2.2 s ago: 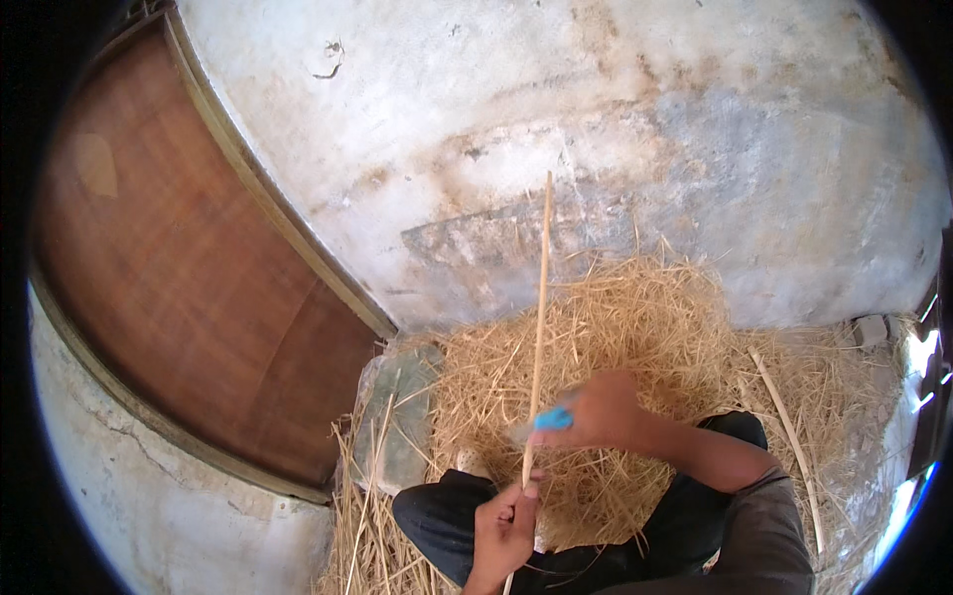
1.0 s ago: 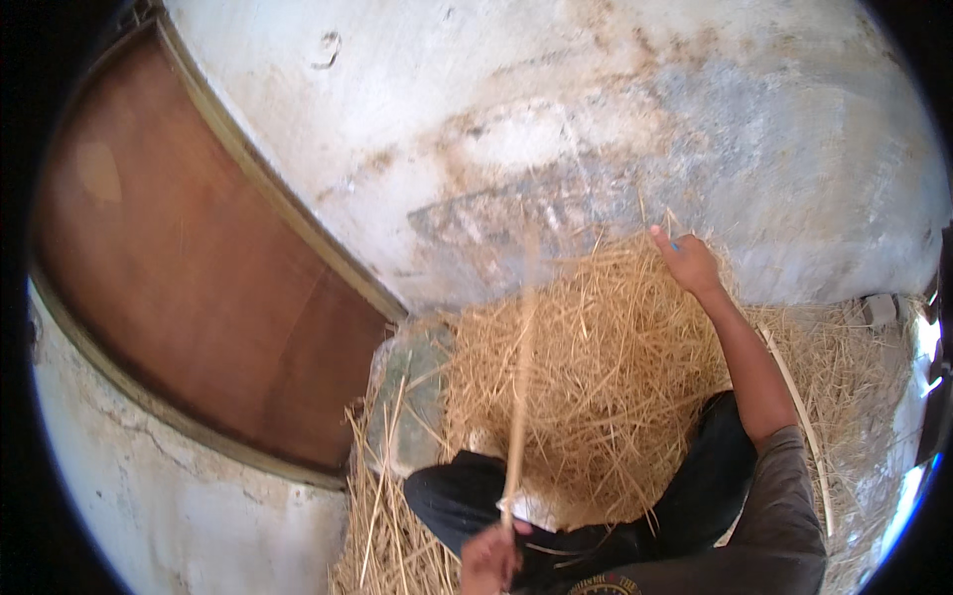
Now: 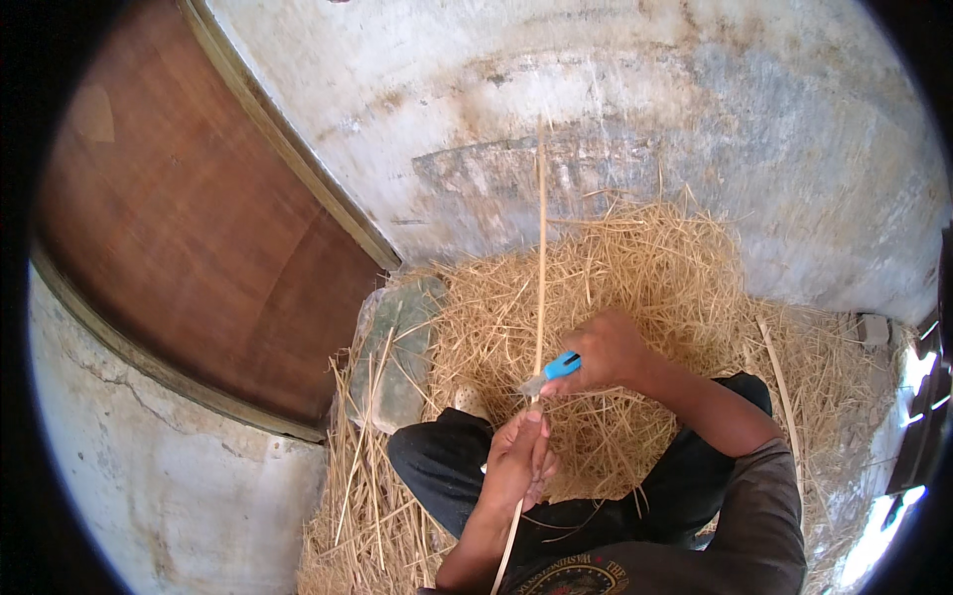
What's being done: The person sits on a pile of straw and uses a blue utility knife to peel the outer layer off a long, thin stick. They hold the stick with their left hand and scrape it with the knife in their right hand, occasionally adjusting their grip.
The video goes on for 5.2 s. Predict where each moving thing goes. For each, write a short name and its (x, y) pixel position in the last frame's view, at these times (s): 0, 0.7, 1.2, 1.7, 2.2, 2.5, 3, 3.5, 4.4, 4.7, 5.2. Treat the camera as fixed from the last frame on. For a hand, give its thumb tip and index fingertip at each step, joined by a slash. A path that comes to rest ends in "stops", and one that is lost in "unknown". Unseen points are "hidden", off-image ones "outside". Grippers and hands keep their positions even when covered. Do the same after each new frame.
long thin bamboo stick: (539, 354) (557, 384) (567, 420) (474, 401) (522, 384) (518, 376) (523, 389) (518, 394) (542, 407) (582, 426) (491, 408)
blue utility knife: (561, 367) (587, 315) (619, 245) (648, 261) (551, 407) (551, 382) (545, 406) (538, 407) (577, 300) (648, 219) (580, 343)
left hand: (529, 407)/(545, 431) (540, 473)/(552, 494) (531, 544)/(532, 555) (472, 496)/(485, 513) (514, 465)/(528, 483) (517, 454)/(526, 470) (504, 458)/(522, 478) (509, 452)/(522, 473) (533, 492)/(541, 512) (544, 546)/(548, 561) (489, 471)/(506, 461)
right hand: (548, 400)/(588, 357) (572, 340)/(613, 312) (600, 250)/(642, 262) (632, 273)/(673, 278) (540, 441)/(580, 397) (538, 408)/(579, 367) (531, 434)/(572, 395) (524, 439)/(565, 398) (564, 307)/(606, 295) (632, 215)/(668, 235) (555, 358)/(601, 352)

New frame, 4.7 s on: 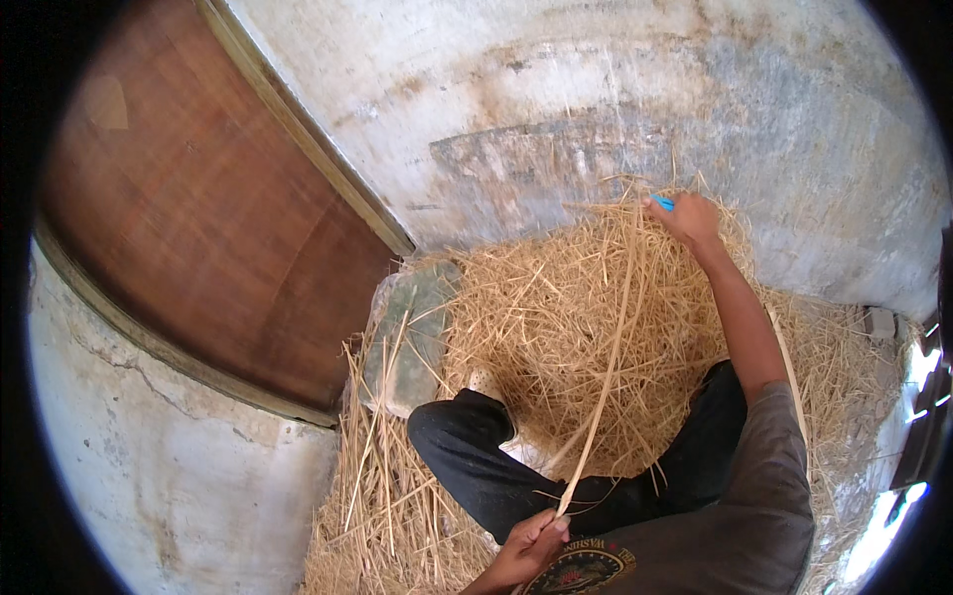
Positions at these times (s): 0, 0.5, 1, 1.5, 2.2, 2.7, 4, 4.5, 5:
long thin bamboo stick: (603, 399) (515, 379) (552, 361) (571, 371) (528, 385) (547, 369) (625, 404) (553, 384) (552, 366)
blue utility knife: (663, 202) (601, 317) (567, 384) (609, 266) (618, 278) (563, 387) (727, 200) (586, 338) (588, 324)
left hand: (565, 520)/(569, 536) (513, 442)/(529, 433) (544, 435)/(560, 436) (562, 449)/(574, 454) (525, 469)/(533, 456) (544, 441)/(555, 432) (563, 536)/(574, 524) (543, 445)/(544, 419) (542, 450)/(545, 419)
right hand: (648, 197)/(682, 218) (577, 331)/(620, 328) (556, 408)/(594, 373) (587, 287)/(626, 283) (591, 280)/(633, 296) (556, 401)/(601, 369) (707, 177)/(720, 214) (568, 358)/(609, 343) (570, 349)/(609, 321)

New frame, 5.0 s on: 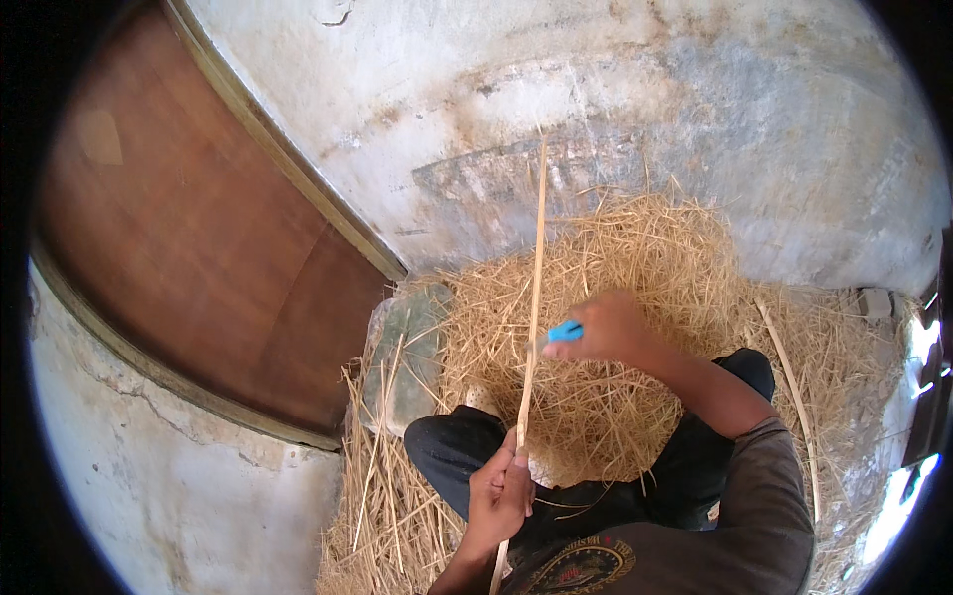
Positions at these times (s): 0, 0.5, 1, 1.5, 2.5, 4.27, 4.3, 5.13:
long thin bamboo stick: (529, 375) (562, 394) (490, 397) (529, 372) (526, 371) (530, 373) (532, 373) (550, 394)
blue utility knife: (564, 333) (613, 230) (594, 299) (547, 388) (564, 312) (554, 379) (549, 402) (586, 287)
left hand: (523, 454)/(526, 426) (533, 517)/(536, 489) (492, 462)/(487, 437) (529, 446)/(522, 418) (523, 462)/(519, 431) (530, 460)/(521, 432) (529, 459)/(519, 430) (543, 493)/(539, 467)
right hand: (547, 357)/(586, 329) (596, 232)/(635, 246) (566, 308)/(611, 314) (535, 410)/(572, 379) (545, 334)/(589, 319) (541, 398)/(585, 374) (538, 411)/(582, 384) (568, 296)/(613, 294)

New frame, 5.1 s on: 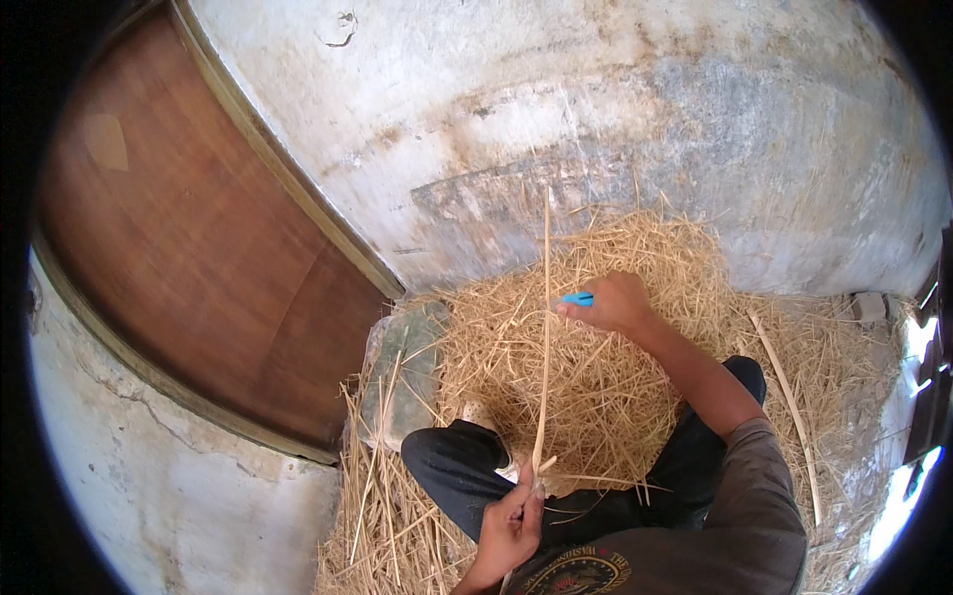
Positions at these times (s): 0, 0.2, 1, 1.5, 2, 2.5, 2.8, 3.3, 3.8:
long thin bamboo stick: (543, 402) (563, 414) (443, 365) (488, 349) (538, 352) (542, 361) (542, 376) (585, 413) (527, 394)
blue utility knife: (578, 300) (603, 258) (602, 293) (567, 356) (559, 364) (566, 343) (566, 340) (699, 218) (555, 382)
left hand: (538, 496)/(534, 472) (543, 519)/(546, 504) (450, 407)/(439, 388) (488, 398)/(492, 378) (531, 424)/(536, 400) (535, 421)/(550, 401) (535, 442)/(546, 421) (535, 540)/(538, 521) (527, 465)/(523, 439)
right hand: (561, 309)/(604, 306) (583, 265)/(624, 275) (578, 304)/(628, 315) (548, 381)/(590, 368) (544, 368)/(586, 352) (552, 364)/(593, 339) (550, 359)/(590, 341) (680, 204)/(704, 235) (542, 407)/(579, 382)

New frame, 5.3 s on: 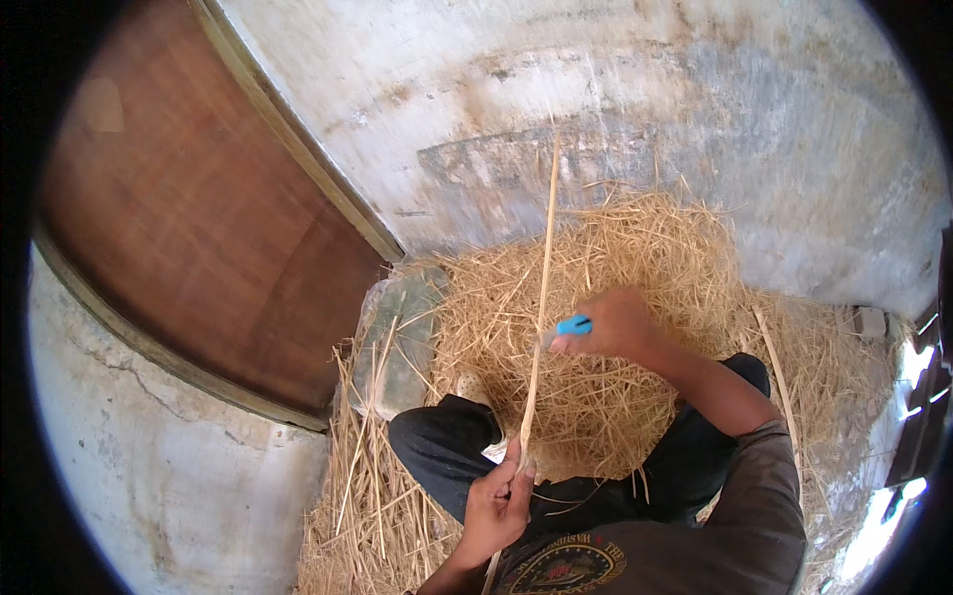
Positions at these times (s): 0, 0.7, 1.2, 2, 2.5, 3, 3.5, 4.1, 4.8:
long thin bamboo stick: (533, 379) (561, 388) (487, 419) (367, 262) (331, 286) (405, 383) (457, 355) (497, 357) (466, 369)
blue utility knife: (573, 326) (598, 260) (688, 208) (547, 374) (577, 299) (623, 262) (530, 383) (524, 383) (555, 278)
left hand: (532, 471)/(521, 435) (530, 536)/(529, 510) (471, 535)/(467, 518) (352, 246)/(358, 241) (334, 315)/(344, 304) (358, 416)/(358, 421) (464, 442)/(483, 429) (502, 442)/(517, 435) (470, 448)/(482, 436)
right hand: (553, 353)/(590, 328) (584, 259)/(624, 264) (669, 195)/(692, 227) (527, 394)/(537, 377) (567, 307)/(576, 306) (624, 268)/(615, 252) (518, 405)/(540, 381) (514, 412)/(547, 369) (544, 289)/(571, 285)

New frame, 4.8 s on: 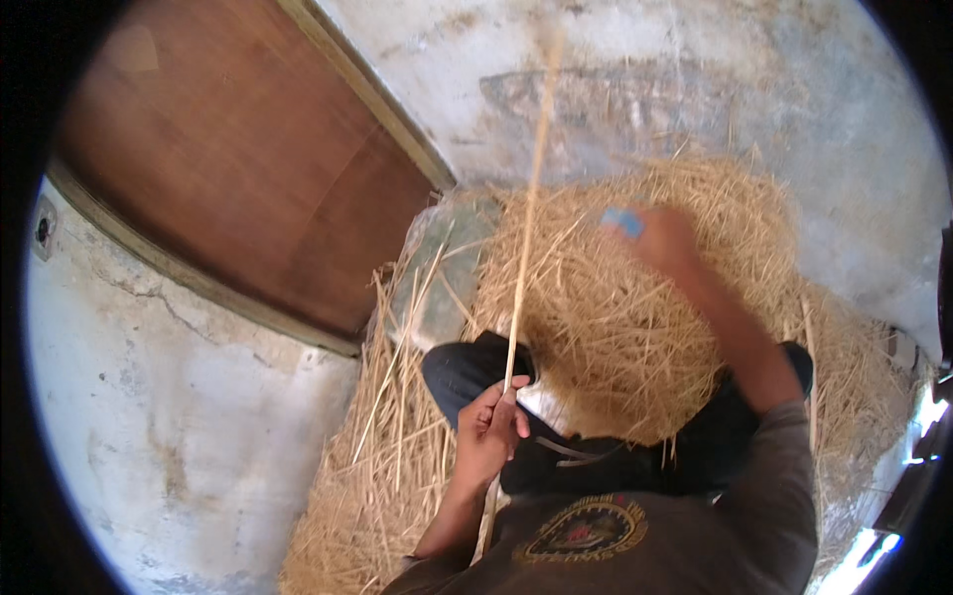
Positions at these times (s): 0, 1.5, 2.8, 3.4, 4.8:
long thin bamboo stick: (518, 305) (550, 284) (501, 308) (549, 296) (528, 289)
blue utility knife: (622, 222) (569, 333) (648, 194) (587, 279) (615, 279)
left hand: (511, 391)/(524, 380) (540, 376)/(558, 367) (507, 385)/(524, 379) (544, 380)/(559, 373) (518, 377)/(537, 382)
right hand: (611, 231)/(638, 232) (560, 359)/(597, 319) (632, 198)/(658, 220) (574, 296)/(612, 278) (609, 243)/(622, 292)

